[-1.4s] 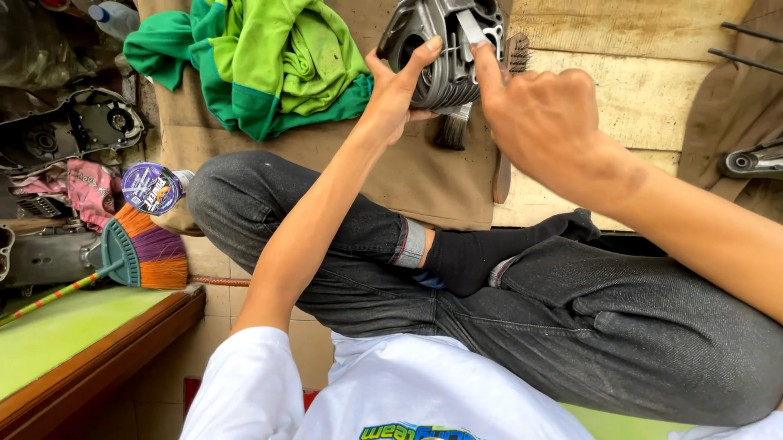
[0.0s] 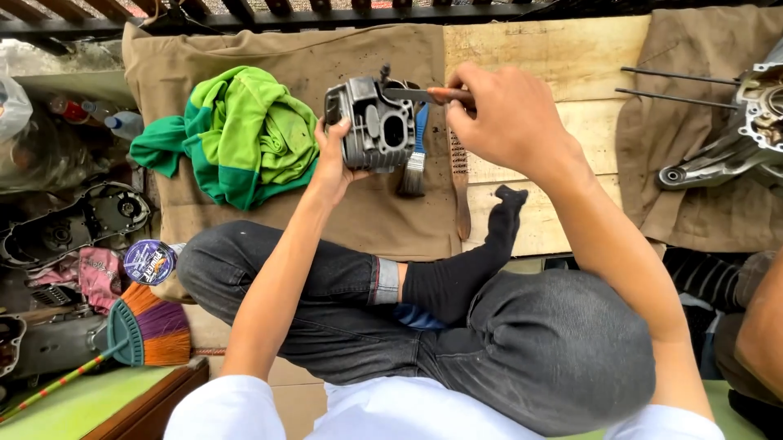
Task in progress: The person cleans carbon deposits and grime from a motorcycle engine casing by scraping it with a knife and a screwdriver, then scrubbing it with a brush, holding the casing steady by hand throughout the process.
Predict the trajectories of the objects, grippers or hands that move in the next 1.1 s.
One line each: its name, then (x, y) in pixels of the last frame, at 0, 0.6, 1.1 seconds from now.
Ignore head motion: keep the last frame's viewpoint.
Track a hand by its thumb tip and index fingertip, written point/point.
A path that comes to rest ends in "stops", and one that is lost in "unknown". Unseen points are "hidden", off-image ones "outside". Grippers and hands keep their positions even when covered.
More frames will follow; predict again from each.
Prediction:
orange-handled knife: (431, 95) (446, 126) (424, 131)
right hand: (455, 106)/(456, 104) (470, 130)/(468, 128) (446, 141)/(460, 135)

